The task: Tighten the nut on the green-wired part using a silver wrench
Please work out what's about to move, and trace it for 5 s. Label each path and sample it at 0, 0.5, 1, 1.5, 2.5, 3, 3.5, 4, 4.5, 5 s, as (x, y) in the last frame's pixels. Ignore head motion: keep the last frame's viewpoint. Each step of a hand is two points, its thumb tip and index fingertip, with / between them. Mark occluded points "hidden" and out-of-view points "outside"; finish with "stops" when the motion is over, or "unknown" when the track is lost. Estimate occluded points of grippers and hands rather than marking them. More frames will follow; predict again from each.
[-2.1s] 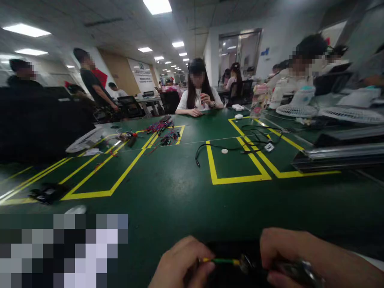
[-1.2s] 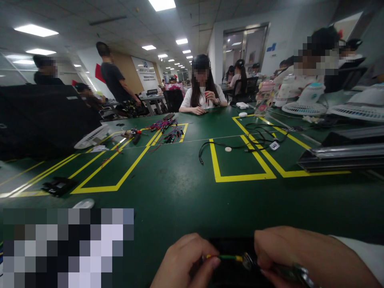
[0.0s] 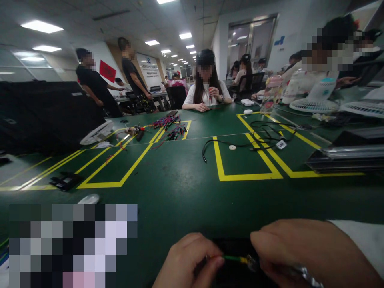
silver wrench: (288, 271) (289, 273) (289, 275) (290, 277) (305, 251) (301, 266) (297, 280) (300, 254) (302, 271) outside
small metal nut: (251, 262) (251, 263) (250, 264) (249, 264) (249, 264) (250, 264) (252, 263) (259, 266) (257, 266) (255, 266)

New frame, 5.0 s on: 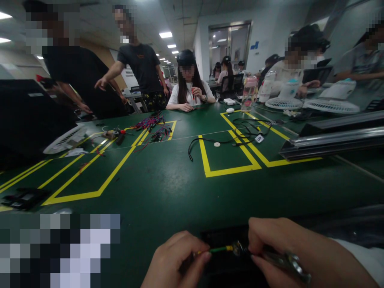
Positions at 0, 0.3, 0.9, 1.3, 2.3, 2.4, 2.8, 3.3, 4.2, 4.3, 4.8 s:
silver wrench: (275, 258) (270, 252) (284, 234) (280, 237) (270, 244) (271, 241) (271, 245) (270, 253) (269, 239) (273, 234) (271, 251)
right hand: (257, 258)/(261, 268) (250, 256)/(259, 262) (261, 242)/(272, 246) unknown

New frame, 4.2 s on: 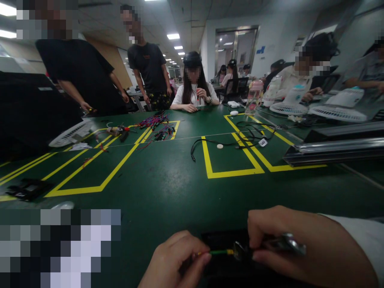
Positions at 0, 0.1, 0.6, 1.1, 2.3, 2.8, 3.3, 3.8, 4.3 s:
silver wrench: (274, 244) (278, 239) (276, 257) (272, 255) hidden (273, 270) (275, 270) (278, 270) (283, 250)
right hand: (261, 251)/(263, 255) (260, 246)/(267, 251) (258, 254)/(267, 262) (254, 255)/(259, 262) unknown

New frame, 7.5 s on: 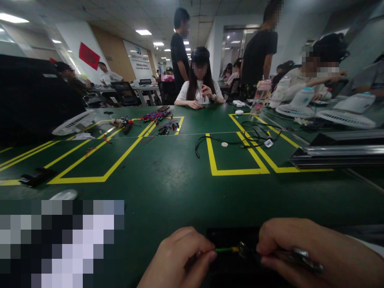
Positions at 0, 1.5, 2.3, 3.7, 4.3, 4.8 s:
silver wrench: (283, 255) hidden (289, 253) (288, 264) (293, 256) (300, 262)
small metal nut: (242, 250) hidden (241, 251) (243, 252) (238, 250) (232, 252)

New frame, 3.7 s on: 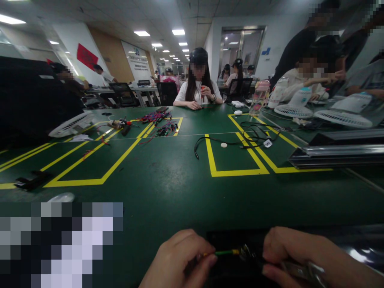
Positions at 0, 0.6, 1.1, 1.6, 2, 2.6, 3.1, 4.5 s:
silver wrench: (289, 268) (295, 259) (301, 265) (307, 271) (296, 266) (291, 263) (286, 251) (292, 266)
small metal nut: (244, 254) (238, 252) (232, 254) (237, 254) (239, 254) (241, 253) (241, 254) (244, 253)
right hand: (238, 241)/(253, 241) (249, 229)/(260, 225) unknown

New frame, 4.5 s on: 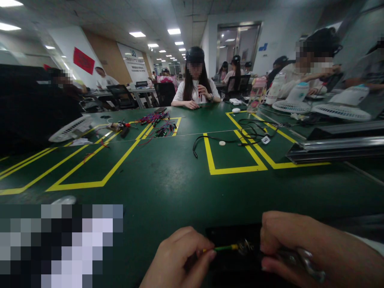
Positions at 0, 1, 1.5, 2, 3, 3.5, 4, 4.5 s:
silver wrench: (286, 257) (297, 251) (290, 256) (283, 260) (296, 252) (289, 257) (283, 261) (275, 241)
right hand: (239, 250)/(254, 246) (269, 251)/(282, 257) unknown

